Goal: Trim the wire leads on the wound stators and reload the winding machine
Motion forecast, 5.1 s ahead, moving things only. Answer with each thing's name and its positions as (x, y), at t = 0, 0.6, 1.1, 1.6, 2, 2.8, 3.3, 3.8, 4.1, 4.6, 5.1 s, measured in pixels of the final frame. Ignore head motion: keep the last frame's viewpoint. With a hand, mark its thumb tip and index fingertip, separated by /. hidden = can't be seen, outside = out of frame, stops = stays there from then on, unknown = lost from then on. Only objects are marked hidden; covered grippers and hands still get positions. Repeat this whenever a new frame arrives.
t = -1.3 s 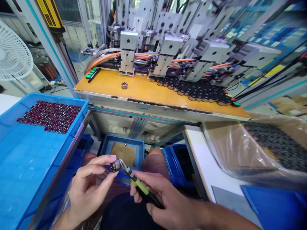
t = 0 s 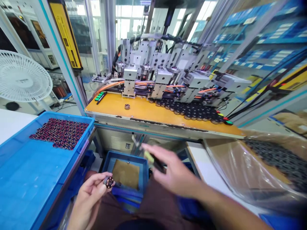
green and black cutting pliers: (149, 157) (144, 107) (142, 108) (139, 104) (133, 102) (133, 103) (141, 110) stops
copper-wound stator: (109, 182) (34, 181) (39, 152) (40, 144) hidden hidden hidden hidden hidden hidden hidden
copper-wound stator: (127, 107) (127, 107) (127, 107) (127, 107) (127, 107) (115, 138) (123, 173) (127, 176) (128, 181) (126, 177) (123, 181)
left hand: (107, 184)/(105, 177) (42, 181)/(38, 176) (48, 147)/(45, 147) (52, 140)/(50, 140) (101, 118)/(97, 114) (119, 142)/(107, 132) (124, 178)/(114, 161) (124, 186)/(121, 168) (129, 186)/(123, 166) (124, 183)/(117, 165) (125, 187)/(115, 168)
right hand: (152, 165)/(139, 145) (143, 109)/(145, 108) (142, 110)/(143, 107) (140, 107)/(143, 106) (134, 107)/(137, 105) (134, 105)/(135, 101) (139, 185)/(138, 193) (140, 190)/(138, 191) (139, 197)/(137, 199) (136, 204)/(136, 187) (132, 185)/(135, 186)

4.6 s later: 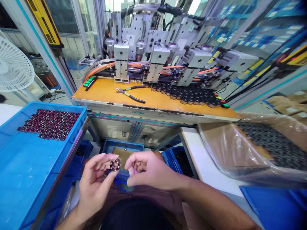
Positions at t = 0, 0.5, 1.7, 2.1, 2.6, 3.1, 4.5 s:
copper-wound stator: (115, 165) (112, 169) (117, 179) (119, 182) (124, 187) (121, 182) (115, 195)
left hand: (114, 171)/(105, 155) (115, 175)/(102, 158) (117, 185)/(117, 171) (118, 188)/(121, 175) (125, 194)/(127, 179) (121, 189)/(122, 176) (112, 210)/(120, 188)
right hand: (124, 191)/(126, 174) (120, 173)/(125, 173) (126, 178)/(135, 178) (131, 169)/(137, 171) (114, 180)/(119, 179) (126, 178)/(126, 180) (124, 199)/(120, 193)

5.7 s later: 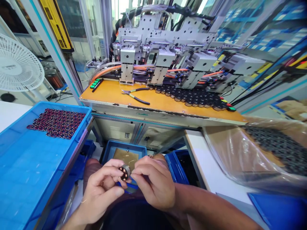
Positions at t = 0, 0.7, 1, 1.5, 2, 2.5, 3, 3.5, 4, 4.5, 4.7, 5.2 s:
copper-wound stator: (125, 172) (124, 182) (121, 184) (119, 175) (119, 188) (119, 173) (119, 164) (119, 163) (120, 163) (124, 159) (123, 163) (122, 165)
left hand: (122, 189)/(121, 178) (125, 192)/(127, 178) (114, 219)/(106, 197) (119, 187)/(120, 175) (114, 182)/(125, 182) (94, 180)/(107, 165) (119, 171)/(116, 169) (121, 170)/(117, 163) (114, 166)/(113, 160) (124, 171)/(121, 156) (126, 169)/(125, 156) (123, 171)/(124, 163)
right hand: (134, 172)/(132, 176) (133, 185)/(131, 191) (131, 177)/(129, 183) (128, 176)/(128, 180) (127, 184)/(124, 187) (127, 171)/(123, 178) (129, 163)/(129, 172) (122, 165)/(128, 170) (118, 172)/(117, 166) (130, 160)/(125, 157) (130, 167)/(124, 163) (127, 167)/(125, 170)

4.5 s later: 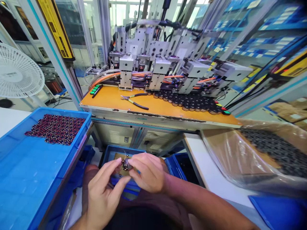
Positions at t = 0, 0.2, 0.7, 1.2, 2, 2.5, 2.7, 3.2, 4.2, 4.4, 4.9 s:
green and black cutting pliers: (134, 100) (134, 100) (134, 100) (134, 100) (131, 99) (145, 134) (144, 180) (136, 189) (141, 187) (141, 191) (137, 193)
copper-wound stator: (126, 165) (125, 169) (124, 171) (125, 176) (113, 172) (106, 168) (110, 166) (112, 168) (114, 173) stops
left hand: (126, 177)/(122, 162) (128, 175)/(126, 162) (125, 177)/(126, 169) (124, 182)/(129, 173) (111, 181)/(114, 177) (106, 177)/(107, 171) (109, 174)/(111, 170) (110, 177)/(113, 172) (111, 180)/(110, 179) (111, 181)/(101, 178) (109, 185)/(101, 181)
right hand: (132, 166)/(127, 163) (132, 173)/(126, 169) (130, 174)/(127, 177) (144, 180)/(133, 176) (128, 104)/(130, 94) (152, 144)/(142, 131) (148, 194)/(136, 172) (146, 216)/(128, 178) (149, 213)/(137, 176) (154, 222)/(140, 182) (148, 225)/(135, 183)

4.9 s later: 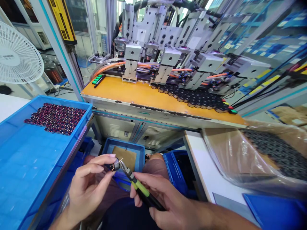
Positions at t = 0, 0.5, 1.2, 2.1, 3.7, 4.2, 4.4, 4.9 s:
green and black cutting pliers: (137, 185) (137, 185) (138, 182) (121, 94) hidden hidden hidden (144, 78)
copper-wound stator: (115, 165) (116, 166) (100, 171) (12, 172) hidden hidden hidden hidden
left hand: (109, 175)/(102, 171) (109, 175)/(103, 171) (95, 175)/(96, 155) (21, 169)/(20, 163) (295, 104)/(295, 93) unknown
right hand: (147, 215)/(137, 175) (150, 216)/(130, 177) (144, 207)/(131, 172) (123, 97)/(125, 94) outside outside outside outside

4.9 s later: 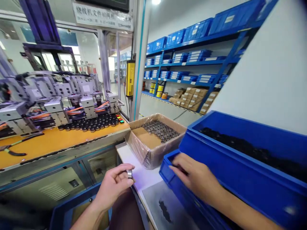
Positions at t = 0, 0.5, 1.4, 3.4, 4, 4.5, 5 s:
bare metal stator core: (130, 174) (137, 196) (136, 196) (129, 201) (120, 192) (118, 187) (142, 194)
black plastic insulator cap: (179, 168) (142, 198) (140, 197) (124, 200) (118, 192) (115, 187) (139, 193)
black plastic insulator cap: hidden hidden hidden hidden hidden (212, 129) (147, 195)
left hand: (134, 179)/(134, 168) (143, 207)/(141, 189) (142, 207)/(140, 186) (138, 210)/(133, 192) (127, 202)/(125, 187) (124, 195)/(123, 181) (147, 206)/(146, 186)
right hand: (172, 168)/(172, 171) (144, 202)/(144, 204) (144, 200)/(140, 192) unknown

